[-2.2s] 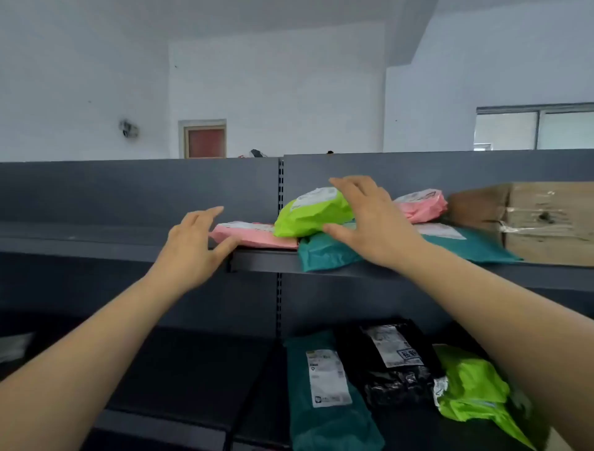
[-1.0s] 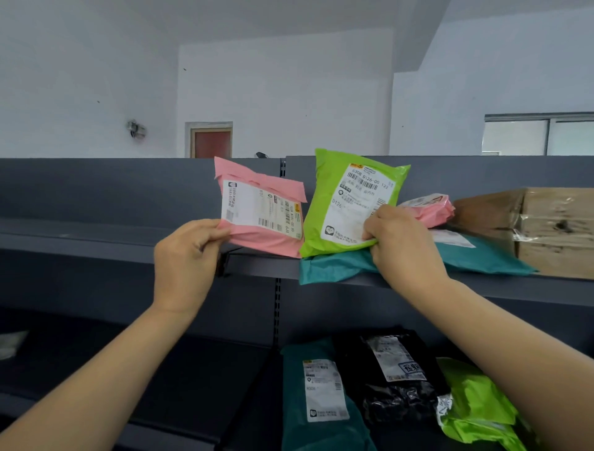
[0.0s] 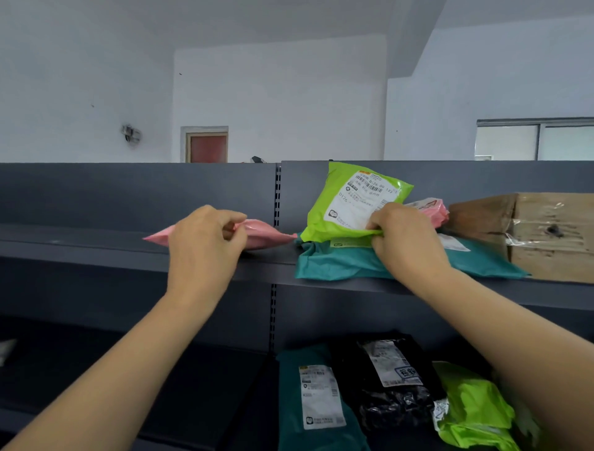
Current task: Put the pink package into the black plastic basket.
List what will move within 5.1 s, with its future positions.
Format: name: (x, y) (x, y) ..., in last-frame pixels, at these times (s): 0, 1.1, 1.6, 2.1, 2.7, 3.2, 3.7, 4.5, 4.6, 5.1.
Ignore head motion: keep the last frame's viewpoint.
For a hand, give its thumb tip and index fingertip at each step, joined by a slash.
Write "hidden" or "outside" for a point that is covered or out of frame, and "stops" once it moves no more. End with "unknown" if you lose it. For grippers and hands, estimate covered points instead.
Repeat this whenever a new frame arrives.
flat pink mailer bag: (243, 233) (273, 244) stops
lime green mailer bag: (355, 204) (348, 201) (263, 211) (279, 214) (274, 215) (268, 215) (285, 214) (301, 210) (301, 210) (267, 211)
teal mailer bag: (339, 260) (339, 260) (339, 260) (334, 250) (360, 224) (376, 247) stops
pink package with red-bordered sticker: (430, 212) (430, 212) (430, 212) (430, 212) (430, 212) (430, 212) (409, 219) (470, 150) (472, 145) (510, 127)
left hand: (238, 225)/(244, 214) (260, 248)/(264, 236) (258, 225)/(234, 178) (253, 224)/(258, 210) (235, 223)/(248, 215) (251, 231)/(257, 200) (269, 204)/(273, 200) (318, 182)/(303, 177) (322, 213)/(300, 182) (400, 177)/(392, 172)
right hand: (385, 232)/(374, 231) (380, 203)/(385, 208) (305, 223)/(292, 219) (346, 274)/(345, 231) (380, 218)/(383, 228) (391, 204)/(395, 198) (424, 219)/(415, 217) (452, 190)/(450, 200) (452, 189)/(450, 200) (420, 209)/(426, 218)

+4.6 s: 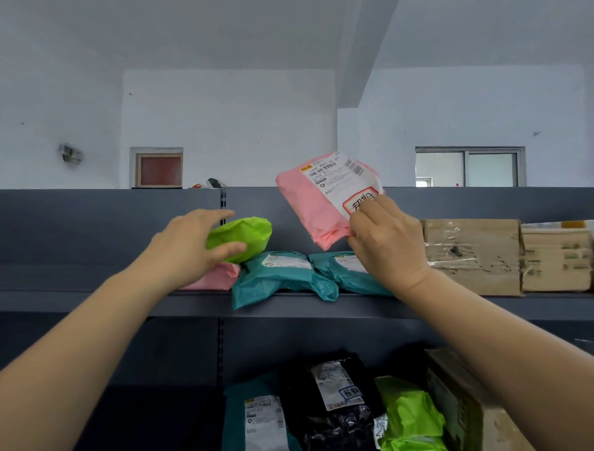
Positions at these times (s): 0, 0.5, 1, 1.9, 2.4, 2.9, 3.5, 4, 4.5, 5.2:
lime green mailer bag: (239, 238) (206, 240) stops
teal mailer bag: (349, 272) (349, 272) (354, 269) (351, 273) (449, 276) stops
pink package with red-bordered sticker: (329, 197) (289, 206) (247, 204) (262, 236) (321, 235) (534, 202) (582, 220) outside outside outside
large cardboard box: (471, 256) (471, 256) (471, 256) (471, 256) (471, 256) (471, 260) (452, 254) (391, 252) stops
medium printed cardboard box: (556, 259) (556, 259) (556, 259) (556, 259) (556, 259) (556, 259) (556, 259) (556, 259) (526, 257) (543, 246)
left hand: (250, 244)/(232, 212) (310, 212)/(307, 206) (254, 228)/(220, 201) (271, 250)/(248, 222) (298, 227)/(293, 207) (388, 215)/(397, 208) (409, 233)/(407, 222) (429, 202)/(418, 197) (436, 212)/(415, 209) (478, 215)/(464, 210)
right hand: (364, 219)/(362, 229) (332, 240)/(336, 248) (372, 284)/(374, 277) (382, 291)/(374, 289) (452, 225)/(482, 185) (497, 264)/(506, 215) (525, 295)/(537, 244) (495, 246)/(500, 200) (546, 272)/(549, 226) (577, 255)/(572, 229)

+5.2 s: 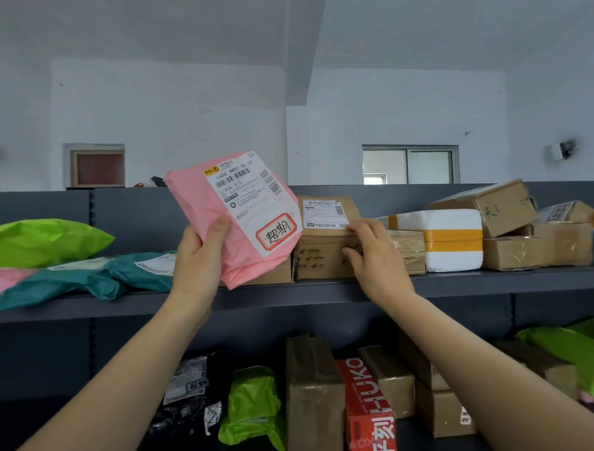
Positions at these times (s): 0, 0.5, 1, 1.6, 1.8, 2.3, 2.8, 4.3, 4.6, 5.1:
pink package with red-bordered sticker: (236, 214) (258, 221) (265, 225) (289, 222) (314, 218) (354, 224) (357, 223) (403, 227) (508, 248) outside
medium printed cardboard box: (327, 238) (343, 254) (343, 254) (343, 254) (343, 254) (343, 254) (343, 254) (343, 254) (343, 254) hidden
small tape-wrapped cardboard box: (408, 252) (385, 252) (385, 225) (382, 252) (398, 252) (398, 252) (398, 252) (398, 252) (398, 252) hidden
white foam box with yellow tape: (447, 240) (447, 240) (447, 240) (447, 240) (447, 240) (434, 238) (454, 198) (447, 238) stops
left hand: (221, 214)/(222, 209) (242, 220)/(241, 214) (252, 224)/(252, 217) (278, 222)/(280, 216) (308, 220)/(311, 215) (364, 221)/(369, 219) (376, 220)/(374, 219) (407, 224)/(407, 221) (512, 255)/(496, 245) outside
right hand: (345, 246)/(347, 223) (367, 262)/(391, 229) (370, 257)/(405, 244) (386, 240)/(403, 218) (426, 230)/(446, 202) (428, 221)/(448, 204) (445, 240)/(468, 224) (474, 212)/(464, 200) (554, 230)/(536, 218) outside

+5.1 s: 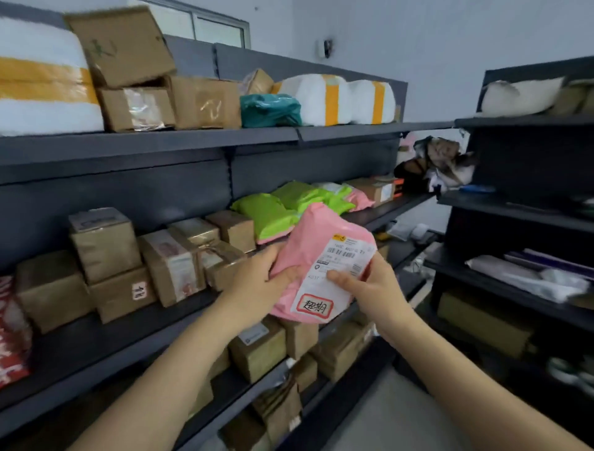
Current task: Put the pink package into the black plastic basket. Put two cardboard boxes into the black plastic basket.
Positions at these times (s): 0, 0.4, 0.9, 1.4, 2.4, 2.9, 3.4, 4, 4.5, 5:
pink package with red-bordered sticker: (322, 264) outside outside outside outside outside hidden hidden hidden hidden
left hand: (307, 264)/(296, 247) (557, 316)/(544, 300) outside outside (590, 441)/(581, 419) (563, 361)/(555, 354) (439, 266)/(435, 253) (240, 161)/(226, 138) (39, 100)/outside (78, 41)/outside
right hand: (331, 276)/(337, 252) outside outside outside outside outside (483, 245)/(469, 235) (289, 164)/(272, 138) (148, 84)/(133, 27) (118, 26)/outside

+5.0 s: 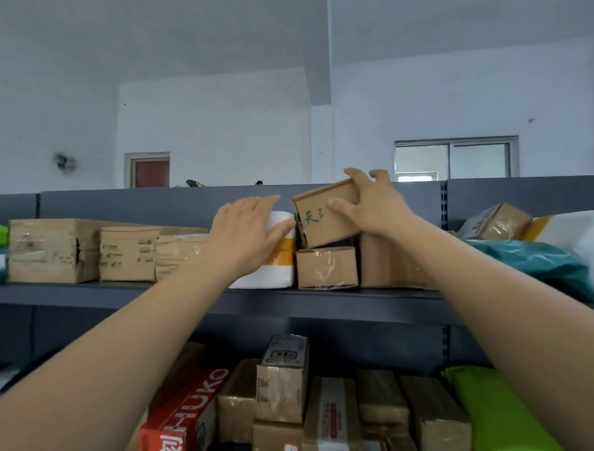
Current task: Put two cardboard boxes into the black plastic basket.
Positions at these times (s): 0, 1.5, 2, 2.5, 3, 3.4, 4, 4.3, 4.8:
cardboard box with green writing: (327, 213) (222, 161) (211, 168) (185, 173) (159, 180) (166, 180) (183, 208) (205, 210) (210, 210)
small flat cardboard box: (327, 268) (327, 268) (310, 265) (314, 249) (323, 238) (310, 265) (325, 266) stops
left hand: (291, 218)/(276, 191) (191, 130)/(186, 138) (183, 150)/(171, 150) (154, 161)/(143, 158) (126, 166)/(113, 165) (137, 161)/(120, 161) (149, 167)/(155, 188) (170, 187)/(168, 201) (190, 184)/(159, 157)
right hand: (330, 198)/(345, 167) (253, 176)/(262, 128) (292, 264)/(322, 247) (294, 273)/(328, 250) (300, 258)/(335, 240) (297, 262)/(320, 244) (231, 235)/(242, 191) (249, 229)/(264, 198) (314, 221)/(326, 191)

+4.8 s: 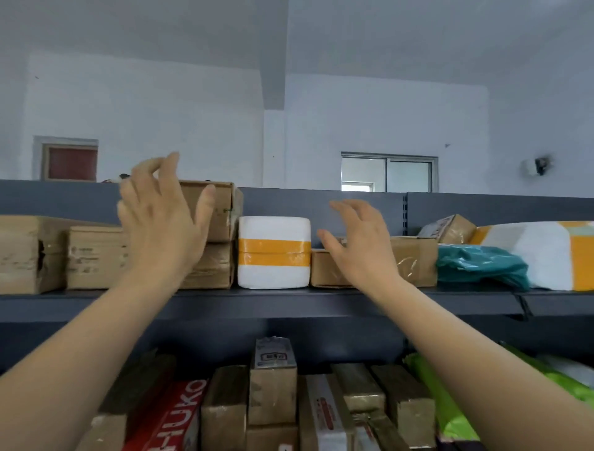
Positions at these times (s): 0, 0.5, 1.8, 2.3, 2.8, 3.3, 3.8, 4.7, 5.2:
wide brown cardboard box: (413, 261) (398, 261) (409, 255) (415, 262) stops
crumpled teal mailer bag: (481, 265) (481, 265) (481, 265) (481, 265) (470, 255) (515, 265) (509, 252) (549, 277) (475, 256)
small cardboard box with red-bordered sticker: (447, 230) (447, 230) (447, 230) (447, 230) (447, 230) (447, 230) (447, 230) (459, 229) (466, 228)
left hand: (205, 185)/(169, 154) (392, 242)/(373, 217) (386, 252)/(366, 235) (407, 246)/(388, 222) (402, 254)/(386, 227) (503, 222)/(483, 253) (508, 267)/(506, 266) (581, 264)/(533, 230) (492, 274)/(479, 258)
right hand: (323, 227)/(332, 198) (398, 251)/(418, 229) (417, 258)/(426, 229) (468, 261)/(472, 229) (516, 244)/(501, 249) (532, 282)/(543, 284) (543, 304)/(529, 296) (468, 238)/(476, 236) (505, 206)/(521, 211)

